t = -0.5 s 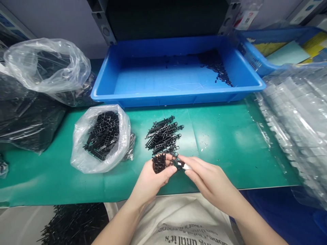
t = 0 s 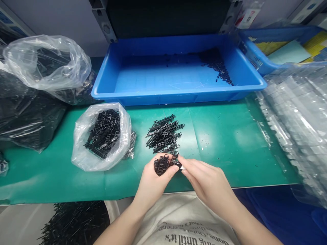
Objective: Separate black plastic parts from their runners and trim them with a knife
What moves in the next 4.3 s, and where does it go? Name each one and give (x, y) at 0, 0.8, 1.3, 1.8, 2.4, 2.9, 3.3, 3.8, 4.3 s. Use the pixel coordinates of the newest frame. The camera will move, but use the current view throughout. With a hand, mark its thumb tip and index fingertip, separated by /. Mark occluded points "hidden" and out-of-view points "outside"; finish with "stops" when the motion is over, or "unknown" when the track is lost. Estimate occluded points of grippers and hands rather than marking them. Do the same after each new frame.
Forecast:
white-handled trimming knife: (182, 167) (192, 157) (194, 163) (184, 168) (181, 170) (191, 158) (177, 152) (199, 158) (194, 163)
bunch of black plastic parts: (161, 165) (158, 163) (165, 167) (161, 164) (160, 165) (138, 166) (104, 127) hidden hidden
left hand: (176, 164)/(173, 159) (170, 160)/(166, 158) (179, 172)/(176, 171) (173, 164)/(173, 171) (174, 165)/(168, 171) (149, 157)/(143, 155) (111, 133)/(92, 121) (170, 162)/(172, 159) (174, 156)/(176, 154)
right hand: (185, 169)/(175, 158) (186, 162)/(183, 150) (186, 165)/(182, 163) (185, 170)/(174, 159) (183, 171)/(173, 160) (185, 158)/(181, 150) (170, 154)/(178, 159) (187, 156)/(193, 167) (186, 164)/(181, 158)

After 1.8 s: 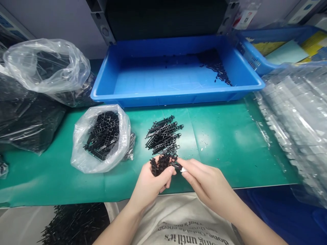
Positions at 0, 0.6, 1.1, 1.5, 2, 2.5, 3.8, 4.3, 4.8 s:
white-handled trimming knife: (183, 169) (180, 171) (190, 159) (177, 153) (199, 159) (193, 164) (185, 167) (180, 155) (192, 163)
bunch of black plastic parts: (160, 165) (159, 166) (137, 168) (103, 129) hidden hidden hidden hidden hidden
bunch of black plastic parts: hidden hidden hidden hidden hidden (171, 154) (173, 165) (170, 191) (166, 172)
left hand: (172, 165)/(172, 172) (174, 166)/(167, 172) (148, 159)/(142, 156) (110, 134)/(91, 123) (169, 163)/(171, 161) (173, 157)/(175, 155) (178, 162)/(178, 166) (174, 190)/(175, 197) (174, 170)/(174, 161)
right hand: (184, 171)/(173, 160) (182, 172)/(173, 161) (184, 159)/(181, 151) (169, 155)/(178, 160) (186, 157)/(192, 168) (185, 165)/(181, 159) (187, 168)/(179, 155) (172, 156)/(177, 155) (181, 162)/(194, 174)

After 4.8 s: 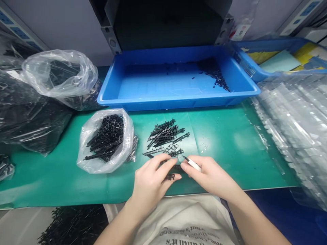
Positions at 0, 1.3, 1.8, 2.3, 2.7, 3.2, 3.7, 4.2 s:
white-handled trimming knife: (193, 164) (180, 167) (187, 167) (193, 179) (201, 202) (194, 194) (184, 189) (185, 191)
bunch of black plastic parts: (168, 173) (159, 169) (150, 174) (153, 175) (161, 218) (164, 198) (161, 190) (163, 191)
left hand: (175, 171)/(176, 163) (172, 164)/(171, 164) (155, 169)/(153, 171) (152, 175)/(153, 175) (177, 214)/(172, 219) (180, 197)/(177, 190) (175, 186)/(172, 181) (177, 187)/(173, 183)
right hand: (182, 163)/(195, 175) (181, 168)/(171, 157) (180, 169)/(173, 156) (184, 180)/(178, 168) (190, 205)/(181, 194) (190, 198)/(178, 187) (186, 193)/(172, 179) (190, 194)/(175, 179)

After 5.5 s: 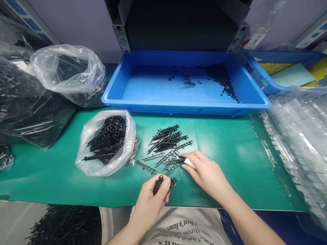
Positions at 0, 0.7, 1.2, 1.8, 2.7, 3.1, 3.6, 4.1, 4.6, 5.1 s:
white-handled trimming knife: (188, 162) (211, 170) (209, 175) (189, 175) (186, 177) (183, 178) (185, 162) (188, 170) (182, 174) (179, 176)
bunch of black plastic parts: (159, 184) (154, 175) (160, 173) (166, 171) (165, 172) (163, 172) (144, 170) (147, 169) (156, 170) (156, 171)
black ladder-shaped plastic part: (173, 162) (187, 172) (187, 182) (180, 170) (178, 170) (176, 170) hidden hidden hidden hidden
black ladder-shaped plastic part: hidden (174, 167) (174, 167) hidden hidden hidden (170, 171) (172, 179) (173, 169) (171, 170)
left hand: (171, 176)/(169, 192) (166, 168)/(166, 178) (173, 169)/(169, 177) (181, 171)/(176, 170) (182, 171)/(174, 171) (179, 170)/(172, 172) (158, 164)/(157, 167) (161, 167)/(159, 173) (173, 170)/(170, 167) (172, 170)/(170, 167)
right hand: (185, 163)/(181, 156) (199, 168)/(195, 167) (197, 175)/(192, 173) (191, 176)/(179, 166) (188, 180)/(176, 168) (186, 180)/(174, 169) (182, 163)/(178, 154) (181, 171)/(177, 170) (181, 175)/(171, 164) (179, 178)/(170, 166)

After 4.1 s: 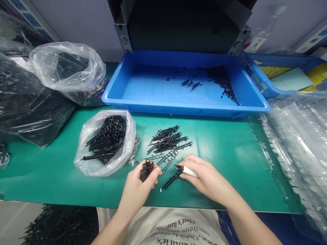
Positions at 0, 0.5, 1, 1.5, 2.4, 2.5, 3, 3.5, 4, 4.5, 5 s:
white-handled trimming knife: (188, 171) (182, 175) (178, 177) (176, 177) (181, 157) (182, 157) (186, 174) (181, 177) (179, 181) (186, 167) (188, 155)
bunch of black plastic parts: (147, 170) (156, 171) (155, 172) (155, 172) (145, 172) (143, 171) (159, 173) (155, 172) (155, 175) (146, 174) (133, 170)
black ladder-shaped plastic part: (172, 180) (172, 170) (171, 171) (169, 171) hidden hidden hidden hidden hidden hidden hidden
black ladder-shaped plastic part: (170, 161) hidden hidden hidden (169, 161) (169, 160) (167, 179) (171, 171) (171, 172) hidden hidden
left hand: (161, 168)/(158, 174) (172, 171)/(170, 168) (172, 172)/(170, 168) (169, 171)/(165, 168) (162, 170)/(160, 165) (161, 170)/(159, 167) (177, 179)/(174, 186) (174, 174)/(171, 177) (172, 175)/(169, 181) (162, 172)/(160, 175) (150, 166)/(146, 174)
right hand: (181, 172)/(176, 171) (180, 176)/(171, 165) (178, 179)/(169, 167) (178, 178)/(169, 166) (179, 159)/(173, 153) (179, 158)/(174, 155) (181, 172)/(172, 172) (184, 179)/(171, 169) (182, 182)/(170, 170) (179, 168)/(176, 156) (186, 156)/(180, 153)

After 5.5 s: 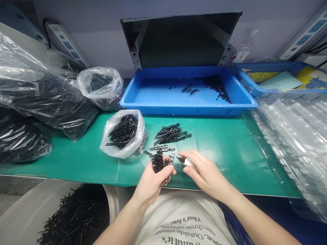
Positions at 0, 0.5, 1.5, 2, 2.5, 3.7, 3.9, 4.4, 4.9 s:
white-handled trimming knife: (187, 162) (182, 169) (190, 142) (186, 151) (185, 152) (192, 135) (192, 136) (196, 153) (186, 153)
bunch of black plastic parts: (159, 162) (158, 163) (159, 156) (169, 158) (162, 160) (132, 120) (135, 121) hidden hidden
black ladder-shaped plastic part: hidden hidden hidden hidden hidden (182, 138) (183, 139) (182, 159) (175, 151)
left hand: (175, 164)/(171, 162) (175, 166)/(173, 164) (170, 153)/(167, 154) (173, 159)/(173, 156) (166, 161)/(166, 158) (138, 124)/(130, 112) (143, 123)/(135, 114) (183, 161)/(186, 160) (175, 153)/(175, 154)
right hand: (184, 165)/(177, 156) (185, 171)/(174, 162) (186, 142)/(184, 136) (173, 149)/(175, 155) (173, 146)/(177, 154) (190, 137)/(187, 133) (191, 139)/(189, 138) (186, 155)/(187, 160) (186, 152)/(177, 150)

